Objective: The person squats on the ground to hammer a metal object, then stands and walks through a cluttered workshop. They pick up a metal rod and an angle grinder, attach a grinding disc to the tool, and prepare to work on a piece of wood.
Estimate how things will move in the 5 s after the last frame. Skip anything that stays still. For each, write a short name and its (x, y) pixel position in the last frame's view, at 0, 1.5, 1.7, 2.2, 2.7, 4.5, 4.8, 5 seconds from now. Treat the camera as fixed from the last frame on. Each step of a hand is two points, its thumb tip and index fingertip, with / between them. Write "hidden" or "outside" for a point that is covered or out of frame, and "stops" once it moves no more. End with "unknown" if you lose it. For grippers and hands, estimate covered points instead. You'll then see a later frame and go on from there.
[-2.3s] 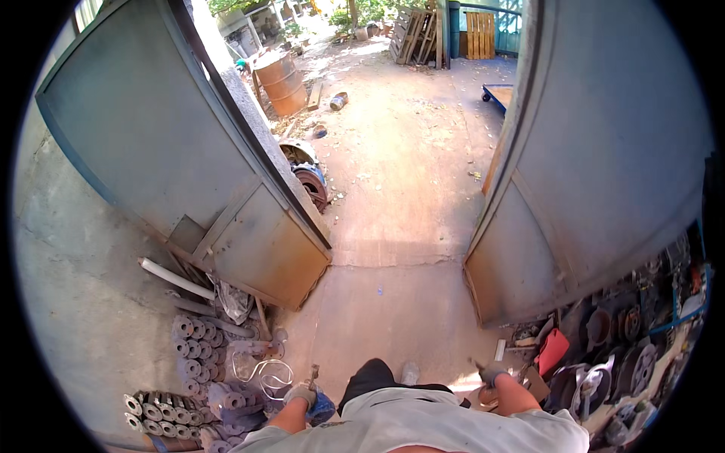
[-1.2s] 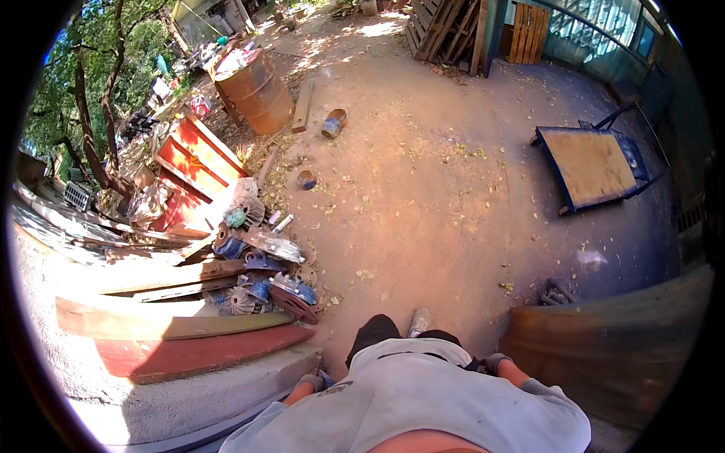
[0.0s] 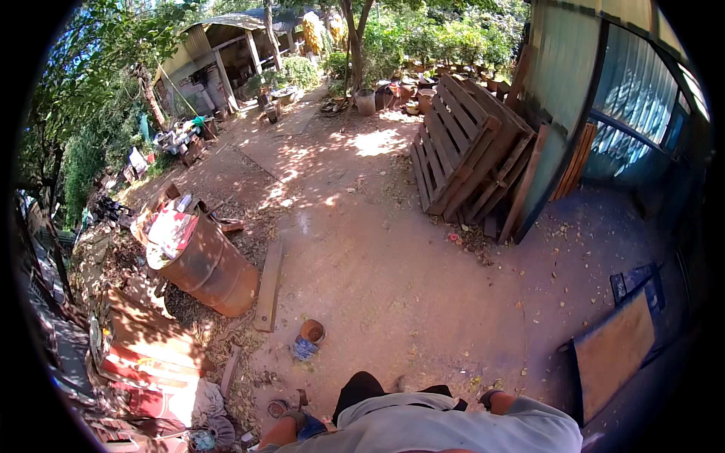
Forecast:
claw hammer: (301, 402) (319, 268) (323, 262) (340, 272) (341, 268) (327, 257) stops
rusty pale-blue metal fan cover with grille: hidden (331, 258) (331, 258) (331, 258) (331, 258) (316, 257) (317, 253) (316, 251)
dark blue metal fan cover with grille: (310, 428) (319, 280) stops
left hand: (306, 416)/(300, 411) (319, 275)/(316, 275) (321, 266)/(319, 266) (345, 263)/(342, 264) (330, 267)/(332, 273) (308, 257)/(305, 255) (311, 251)/(307, 249) (311, 251)/(308, 248)
right hand: (479, 377)/(479, 381) (347, 225)/(346, 222) (342, 238)/(343, 238) (342, 255)/(343, 261) (342, 260)/(343, 262) (328, 255)/(330, 256) stops

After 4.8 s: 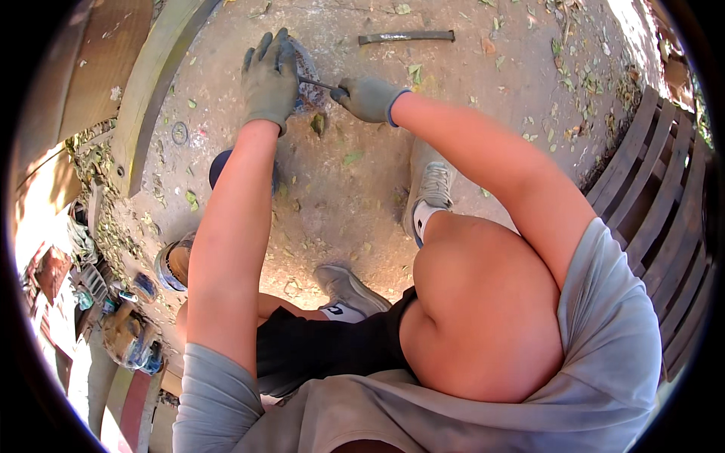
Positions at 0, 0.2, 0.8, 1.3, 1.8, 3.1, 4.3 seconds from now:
claw hammer: (331, 88) (335, 86) (336, 95) (344, 101) (347, 95) (364, 98) (430, 91)
rusty pale-blue metal fan cover with grille: (300, 77) (297, 77) (307, 91) (308, 92) (307, 90) (317, 90) (312, 96)
left hand: (286, 54)/(283, 34) (280, 60)/(283, 37) (295, 74)/(296, 52) (290, 79)/(292, 57) (279, 83)/(281, 61) (301, 64)/(288, 51) (317, 98)/(276, 73)
right hand: (334, 98)/(343, 94) (339, 96)/(348, 93) (344, 102)/(353, 97) (352, 107)/(359, 103) (355, 106)/(365, 103) (373, 108)/(381, 106) (437, 103)/(444, 91)

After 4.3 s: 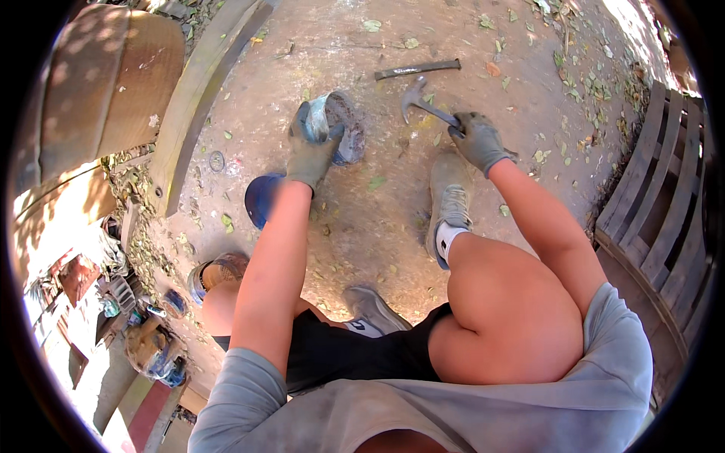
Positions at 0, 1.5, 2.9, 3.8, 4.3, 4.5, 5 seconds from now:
claw hammer: (442, 116) (455, 125) stops
long steel chisel: (418, 68) (418, 68) (413, 66) (369, 85) (360, 85) (377, 96) (376, 84)
rusty pale-blue metal fan cover with grille: (334, 127) (362, 152) (357, 121) (362, 120) (360, 118) (367, 115) (368, 117)
left hand: (339, 129)/(302, 107) (340, 167)/(326, 155) (338, 150)/(322, 128) (337, 144)/(325, 142) (334, 142)/(322, 138) (337, 138)/(327, 135) (340, 137)/(332, 134)
right hand: (450, 127)/(456, 115) (389, 147)/(396, 130) (443, 74)/(446, 61) (368, 69)/(379, 54) (348, 77)/(362, 62) (363, 84)/(376, 67) (369, 80)/(380, 62)

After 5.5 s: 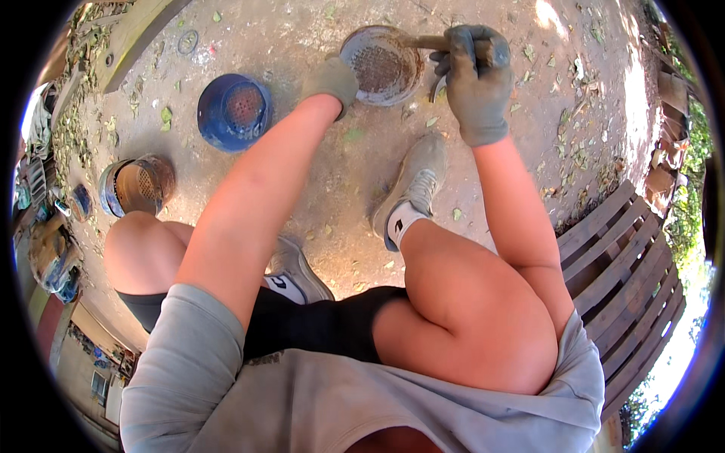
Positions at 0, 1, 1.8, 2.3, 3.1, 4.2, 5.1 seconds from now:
long steel chisel: (442, 43) (446, 45) (440, 60) (427, 63) (410, 70) (430, 32) (474, 72)
left hand: (344, 72)/(335, 68) (352, 75)/(342, 68) (353, 74)/(343, 66) (356, 72)/(355, 72) (359, 78)/(361, 79) (358, 80)/(348, 77) (361, 59)/(343, 31)
right hand: (440, 42)/(444, 39) (435, 37)/(440, 41) (417, 56)/(423, 50) (402, 73)/(402, 63) (389, 72)/(392, 68) (420, 39)/(422, 36) (482, 59)/(480, 65)

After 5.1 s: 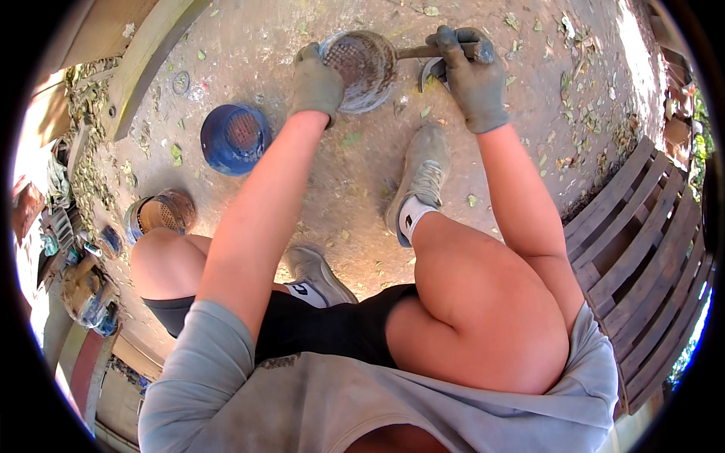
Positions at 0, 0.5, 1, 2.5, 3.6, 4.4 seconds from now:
long steel chisel: (435, 51) (411, 62) (397, 54) (383, 61) (418, 49) (431, 77)
rusty pale-blue metal fan cover with grille: (357, 71) (368, 75) (364, 75) (356, 74) (374, 67) (373, 70)
left hand: (336, 67)/(313, 46) (351, 61)/(332, 31) (331, 62)/(324, 42) (332, 67)/(315, 55) (370, 52)/(342, 32) (379, 69)/(343, 35)
right hand: (439, 35)/(441, 42) (401, 52)/(407, 56) (386, 43)/(390, 46) (367, 53)/(375, 53) (404, 33)/(404, 46) (447, 50)/(433, 66)

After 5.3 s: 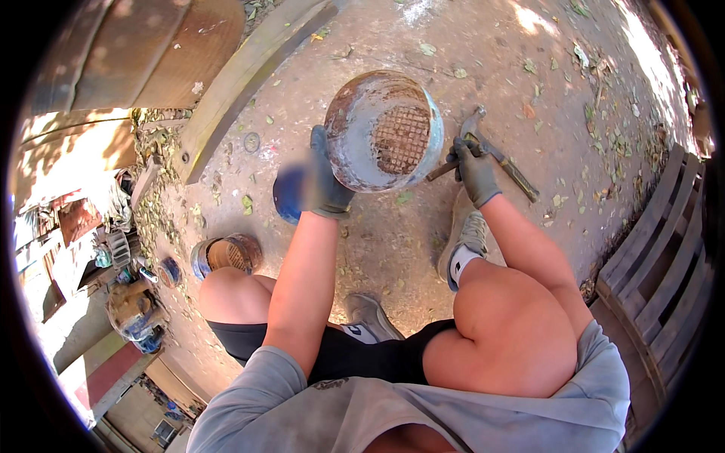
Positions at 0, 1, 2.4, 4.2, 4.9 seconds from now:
long steel chisel: (451, 165) hidden (280, 132) hidden hidden
rusty pale-blue metal fan cover with grille: (383, 131) (385, 163) (376, 157) (376, 157) hidden
left hand: (319, 129)/(350, 115) (295, 127)/(347, 100) (405, 267)/(403, 248) outside unknown
right hand: (458, 139)/(453, 150) (440, 164)/(438, 160) (287, 302)/(295, 289) unknown

